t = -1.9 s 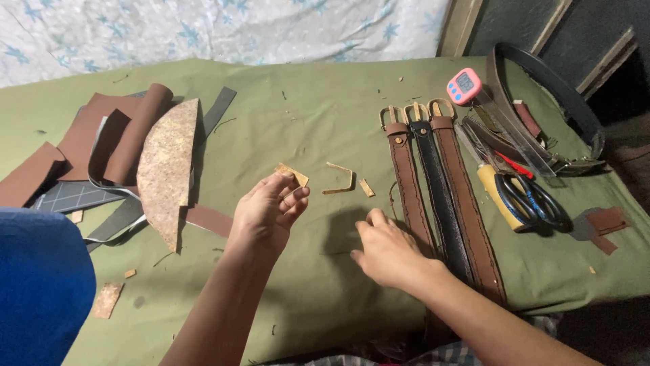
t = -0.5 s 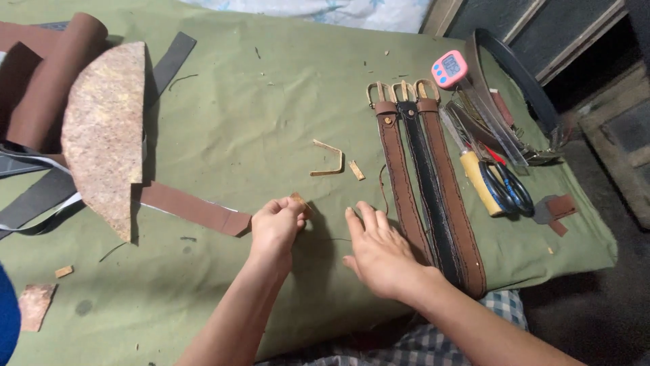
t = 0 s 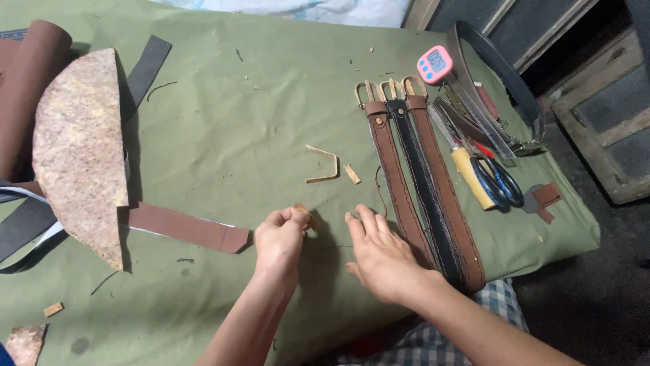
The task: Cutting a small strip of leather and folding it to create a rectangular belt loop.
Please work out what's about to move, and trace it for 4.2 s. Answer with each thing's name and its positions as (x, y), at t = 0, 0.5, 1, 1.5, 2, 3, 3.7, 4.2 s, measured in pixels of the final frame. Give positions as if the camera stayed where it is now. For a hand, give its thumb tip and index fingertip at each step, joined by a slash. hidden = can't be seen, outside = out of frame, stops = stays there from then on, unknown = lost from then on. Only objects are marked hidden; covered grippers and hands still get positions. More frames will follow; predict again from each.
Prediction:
small flat tan leather piece: (304, 213) (297, 208) (291, 208) (291, 210) (307, 128) (319, 114) (319, 115) (313, 117)
blue-handled scissors: (480, 163) (480, 163) (472, 163) (487, 154) (432, 148) (377, 198) stops
left hand: (304, 218)/(306, 217) (299, 211)/(299, 209) (298, 215)/(292, 209) (298, 219)/(292, 217) (307, 127)/(295, 124) (320, 116)/(307, 110) (317, 116)/(307, 115) (312, 118)/(299, 115)
right hand: (350, 266)/(349, 218) (398, 184)/(382, 177) (470, 181)/(486, 184) (492, 170)/(496, 169) (389, 172)/(390, 184) (376, 199)/(352, 238) (379, 200)/(373, 243) (376, 201)/(363, 244)

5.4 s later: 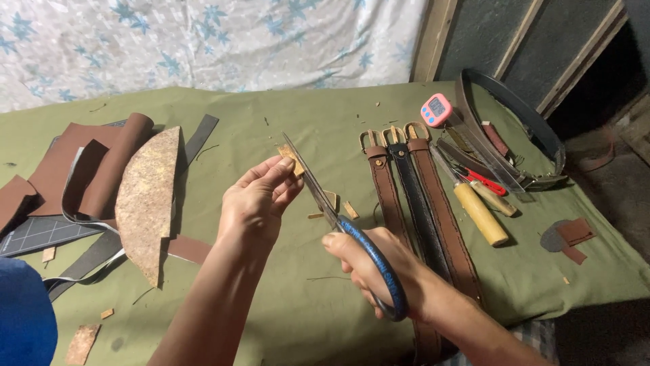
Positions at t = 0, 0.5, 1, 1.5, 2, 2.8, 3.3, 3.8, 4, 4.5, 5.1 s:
small flat tan leather piece: (291, 160) (287, 159) (290, 161) (291, 161) (298, 158) (295, 152) (300, 158) (301, 156) (300, 157) (298, 161) (305, 164)
left hand: (289, 162)/(283, 161) (284, 160)/(278, 159) (287, 162)/(281, 161) (288, 163)/(283, 162) (292, 159)/(288, 159) (290, 155)/(286, 153) (296, 159)/(290, 158) (297, 159)/(292, 157) (296, 159)/(294, 157) (290, 155)/(294, 156) (298, 157)/(300, 165)
right hand: (324, 238)/(350, 269) (322, 232)/(341, 269) (324, 241)/(350, 271) (325, 242)/(351, 276) (326, 230)/(347, 266) (348, 205)/(333, 265) (329, 222)/(345, 263) (327, 221)/(353, 267) (326, 225)/(352, 271) stops

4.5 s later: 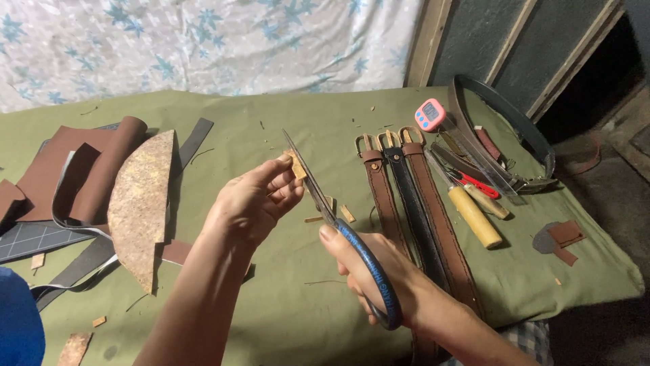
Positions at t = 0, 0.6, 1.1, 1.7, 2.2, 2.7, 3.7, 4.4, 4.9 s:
small flat tan leather piece: (297, 165) (303, 168) (301, 165) (300, 171) (301, 170) (302, 172) (306, 178) (308, 192) (308, 173)
blue-handled scissors: (338, 224) (340, 222) (340, 223) (337, 224) (337, 227) (337, 226) (342, 228) (340, 232) (386, 205)
left hand: (288, 159)/(292, 160) (296, 161)/(298, 169) (294, 159)/(296, 166) (293, 162)/(293, 170) (295, 162)/(295, 170) (285, 148)/(289, 167) (296, 165)/(302, 169) (301, 179)/(303, 184) (296, 173)/(301, 173)
right hand: (321, 228)/(346, 273) (325, 227)/(346, 273) (323, 225)/(350, 275) (321, 225)/(339, 271) (318, 231)/(344, 279) (320, 230)/(345, 276) (322, 231)/(348, 280) (323, 231)/(351, 288) (371, 203)/(380, 253)

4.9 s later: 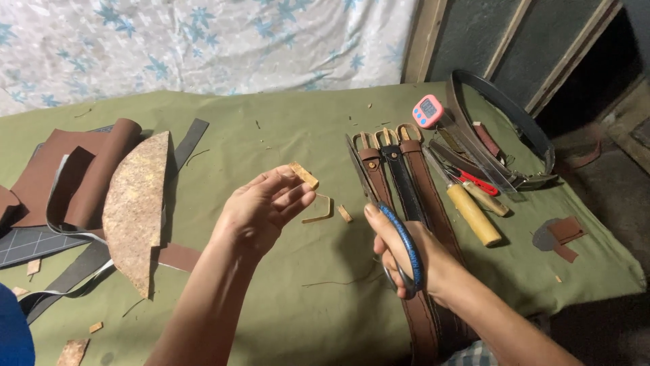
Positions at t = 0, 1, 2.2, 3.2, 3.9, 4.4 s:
small flat tan leather piece: (303, 175) (297, 204) (293, 210) (296, 204) (314, 198) (323, 213)
blue-handled scissors: (381, 207) (468, 185) (472, 185) (482, 191) stops
left hand: (290, 175)/(295, 175) (289, 187)/(289, 192) (296, 210)/(293, 202) (300, 210)/(298, 199) (328, 209)/(318, 179) (326, 219)/(319, 236)
right hand: (366, 204)/(376, 254) (467, 194)/(494, 211) (497, 195)/(491, 186) (357, 192)/(355, 186) (322, 200)/(324, 200) (323, 209)/(321, 218)

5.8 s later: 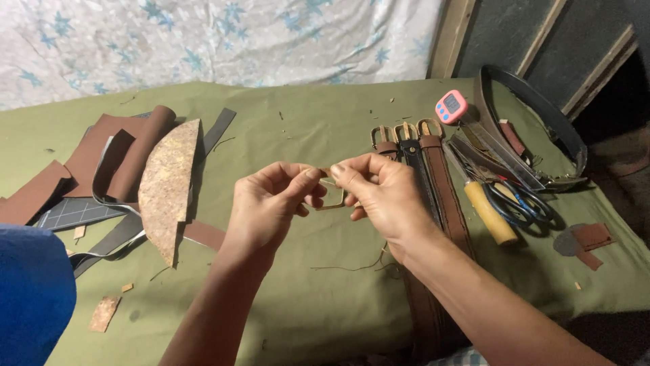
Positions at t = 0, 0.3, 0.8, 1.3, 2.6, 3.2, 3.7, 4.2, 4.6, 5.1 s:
small flat tan leather piece: (325, 173) (317, 175) (301, 177) (293, 171) (306, 187) (317, 195) (318, 187) (310, 183) (316, 183) (319, 182)
left hand: (319, 171)/(318, 177) (328, 176)/(327, 175) (294, 175)/(299, 171) (295, 178)/(293, 173) (307, 191)/(309, 193) (313, 193)/(311, 193) (321, 189)/(316, 187) (307, 182)/(308, 197) (304, 184)/(312, 195) (320, 183)/(319, 198)
right hand: (333, 168)/(337, 172) (333, 169)/(333, 177) (314, 183)/(316, 187) (305, 179)/(309, 185) (314, 200)/(317, 207) (322, 192)/(323, 201) (322, 187)/(325, 197) (313, 184)/(315, 191) (318, 175)/(317, 186) (321, 174)/(321, 189)

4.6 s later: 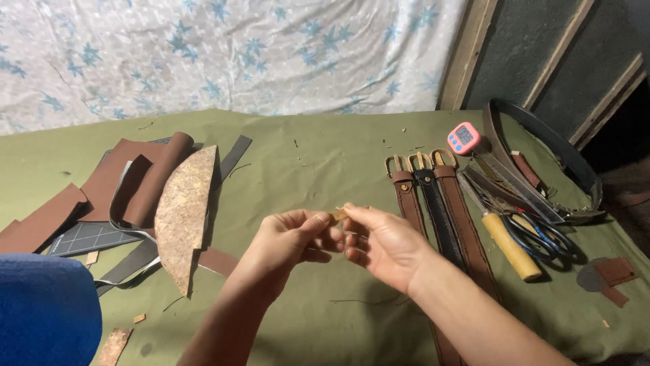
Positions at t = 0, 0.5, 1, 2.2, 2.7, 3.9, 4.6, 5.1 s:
small flat tan leather piece: (340, 213) (343, 213) (341, 214) (389, 225) (401, 231) (353, 179) (349, 182) (352, 184)
U-shaped folded tan leather strip: (341, 223) (341, 223) (341, 223) (341, 223) (347, 216) (367, 192) (347, 207) (367, 196)
left hand: (329, 215)/(336, 226) (345, 214)/(343, 229) (343, 217)/(342, 231) (340, 271)/(329, 250) (344, 242)/(345, 240) (356, 210)/(355, 206) (356, 206)/(356, 210) (357, 215)/(347, 225)
right hand: (342, 205)/(341, 216) (345, 205)/(345, 219) (342, 210)/(344, 223) (398, 221)/(401, 227) (411, 230)/(408, 237) (365, 177)/(361, 182) (365, 178)/(365, 182) (367, 187)/(366, 186)

